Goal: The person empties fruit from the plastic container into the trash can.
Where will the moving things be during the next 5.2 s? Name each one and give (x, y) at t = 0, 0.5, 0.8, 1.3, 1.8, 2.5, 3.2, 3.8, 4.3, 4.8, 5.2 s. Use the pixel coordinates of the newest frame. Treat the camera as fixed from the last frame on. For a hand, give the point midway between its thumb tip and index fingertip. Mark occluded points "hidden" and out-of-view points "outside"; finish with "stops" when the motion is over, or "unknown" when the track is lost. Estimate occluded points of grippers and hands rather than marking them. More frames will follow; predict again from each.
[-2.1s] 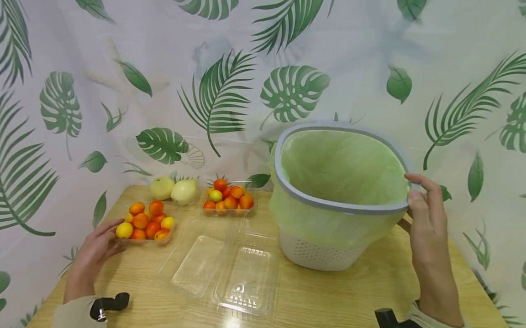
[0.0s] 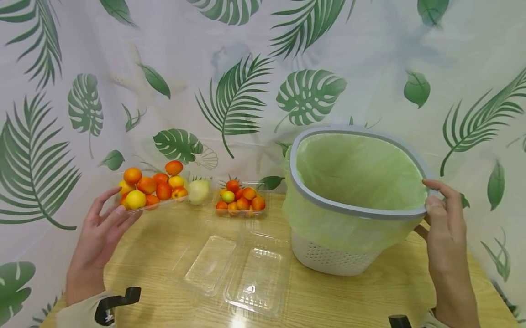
clear plastic tray: (155, 190) (169, 176) (185, 172) (213, 151) (251, 131) (315, 134) (315, 139) (315, 142) (290, 138) (224, 151) (188, 177)
pile of red and yellow tomatoes: (153, 186) (168, 172) (183, 167) (212, 145) (250, 126) (315, 133) (313, 139) (327, 154) (346, 201) stops
left hand: (142, 195) (158, 182) (171, 177) (196, 157) (234, 138) (304, 145) (316, 161) (317, 164) (295, 160) (215, 168) (174, 182)

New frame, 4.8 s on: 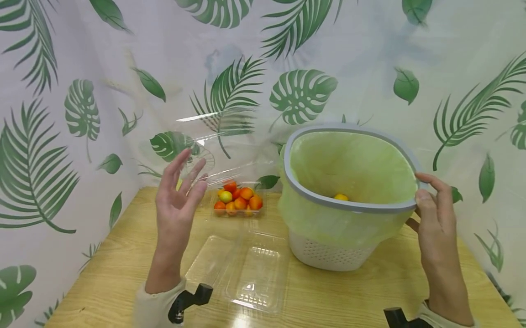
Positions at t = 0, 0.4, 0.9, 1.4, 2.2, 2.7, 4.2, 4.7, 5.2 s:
clear plastic tray: (215, 150) (183, 177) (152, 202) (148, 226) (150, 238) stops
left hand: (210, 168) (170, 183) (145, 202) (143, 222) (144, 212) (164, 200) (222, 196) (232, 195) (232, 205)

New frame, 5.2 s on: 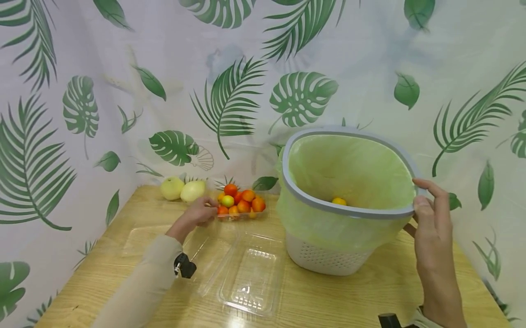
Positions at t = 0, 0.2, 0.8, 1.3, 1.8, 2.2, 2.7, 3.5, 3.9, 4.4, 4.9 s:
clear plastic tray: (240, 206) (240, 206) (240, 202) (234, 190) (223, 180) (212, 172) (224, 161) (264, 133) (292, 127) (302, 130) (302, 129)
pile of red and yellow tomatoes: (239, 201) (239, 202) (239, 197) (235, 186) (223, 175) (212, 168) (224, 158) (264, 128) (292, 122) (303, 127) (304, 128)
left hand: (230, 206) (232, 208) (231, 190) (224, 182) (212, 176) (197, 172) (204, 167) (246, 140) (272, 135) (288, 140) (291, 145)

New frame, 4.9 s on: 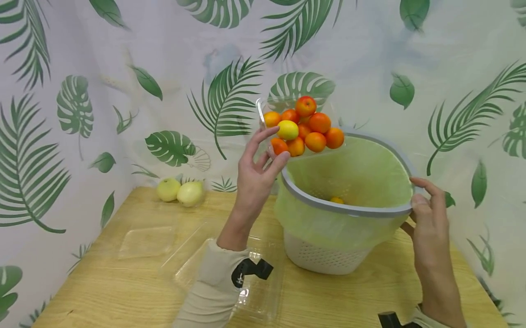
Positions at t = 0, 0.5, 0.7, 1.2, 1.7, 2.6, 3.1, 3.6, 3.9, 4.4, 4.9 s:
clear plastic tray: (301, 128) (303, 129) (303, 130) (305, 133) (306, 134) (308, 139) (308, 139) (312, 140) (313, 141) (313, 141) (302, 141)
pile of red and yellow tomatoes: (302, 128) (304, 130) (305, 132) (306, 135) (307, 137) (312, 144) (305, 151) (309, 150) (320, 154) (326, 150) (349, 205)
left hand: (289, 145) (292, 151) (293, 152) (298, 155) (300, 159) (300, 163) (300, 164) (302, 162) (302, 162) (302, 163) (297, 159)

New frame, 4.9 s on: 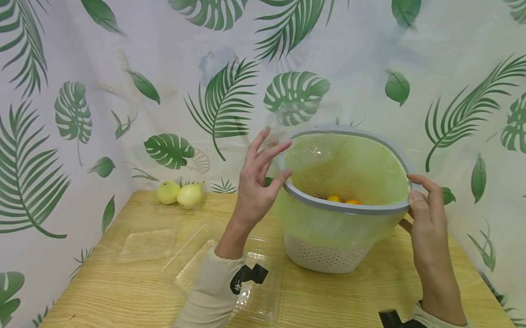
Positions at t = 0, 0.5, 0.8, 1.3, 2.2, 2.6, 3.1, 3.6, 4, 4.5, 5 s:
clear plastic tray: (298, 138) (230, 137) (227, 162) (236, 176) (242, 207) stops
left hand: (294, 157) (228, 152) (220, 168) (229, 175) (238, 193) (228, 189) (190, 176) (165, 185) (172, 192) stops

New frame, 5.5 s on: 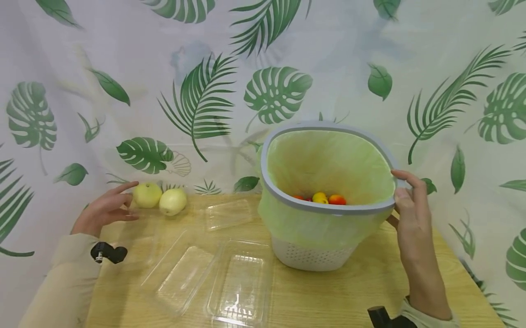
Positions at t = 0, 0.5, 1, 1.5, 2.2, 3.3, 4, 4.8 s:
clear plastic tray: (159, 201) (150, 192) (156, 185) (164, 183) (165, 179) (212, 158) (271, 136) (280, 138)
yellow-green pear: (147, 194) (135, 187) (139, 183) (146, 181) (142, 177) (206, 168) (265, 139) (283, 150)
pale yellow pear: (173, 201) (166, 182) (176, 174) (185, 171) (189, 164) (238, 139) (288, 119) (299, 127)
left hand: (153, 191) (145, 187) (150, 185) (157, 180) (151, 178) (200, 163) (261, 141) (285, 155)

